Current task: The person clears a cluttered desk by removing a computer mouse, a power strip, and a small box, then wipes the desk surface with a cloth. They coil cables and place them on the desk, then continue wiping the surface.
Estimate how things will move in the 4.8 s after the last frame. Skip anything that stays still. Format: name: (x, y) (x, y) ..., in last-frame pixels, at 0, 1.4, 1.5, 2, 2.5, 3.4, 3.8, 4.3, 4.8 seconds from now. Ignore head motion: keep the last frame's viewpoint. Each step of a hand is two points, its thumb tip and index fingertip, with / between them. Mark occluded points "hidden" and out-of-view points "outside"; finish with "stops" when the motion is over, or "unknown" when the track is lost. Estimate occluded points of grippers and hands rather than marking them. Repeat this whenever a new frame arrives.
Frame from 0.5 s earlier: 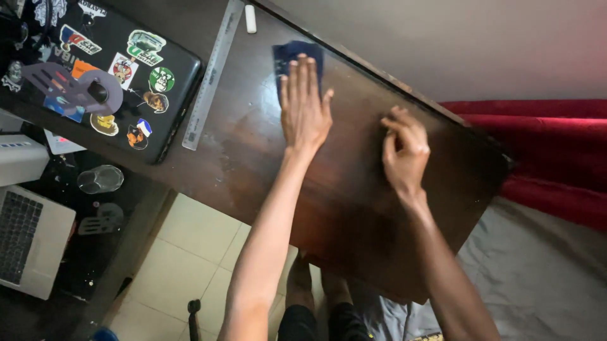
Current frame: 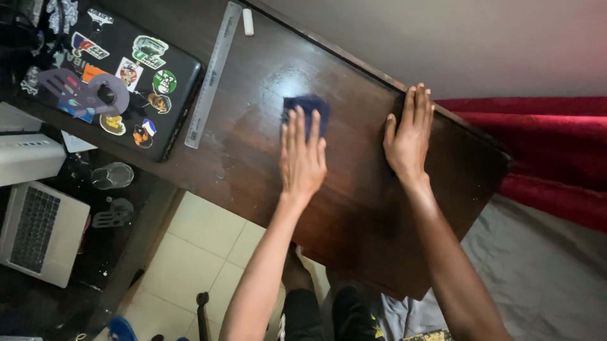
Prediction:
dark blue folded cloth: (305, 118) (273, 146) (257, 147) (250, 77) (266, 73) (210, 171) (293, 216) (258, 177) (311, 246)
left hand: (324, 139)/(316, 111) (275, 174)/(285, 146) (258, 174)/(266, 146) (261, 106)/(256, 73) (267, 103)/(274, 69) (239, 192)/(220, 168) (296, 242)/(303, 218) (287, 197)/(269, 176) (312, 270)/(320, 246)
right hand: (390, 119)/(409, 89) (317, 186)/(315, 176) (318, 188)/(317, 178) (315, 192)/(314, 183) (314, 194)/(314, 185) (311, 212)/(310, 204) (324, 240)/(323, 231) (335, 262)/(338, 251) (349, 298)/(355, 287)

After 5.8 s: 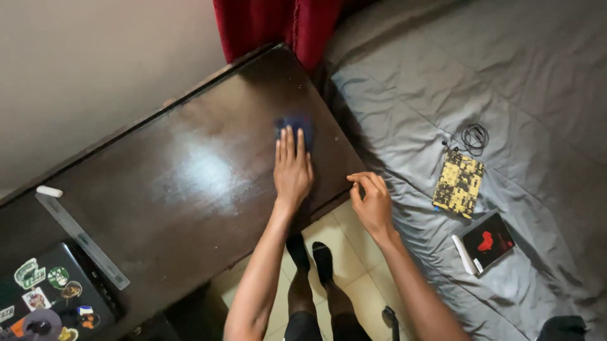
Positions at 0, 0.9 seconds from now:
dark blue folded cloth: (294, 135) (309, 125)
left hand: (308, 154)/(301, 131) (308, 151)/(314, 124)
right hand: (356, 187)/(347, 181) (317, 161)/(303, 156)

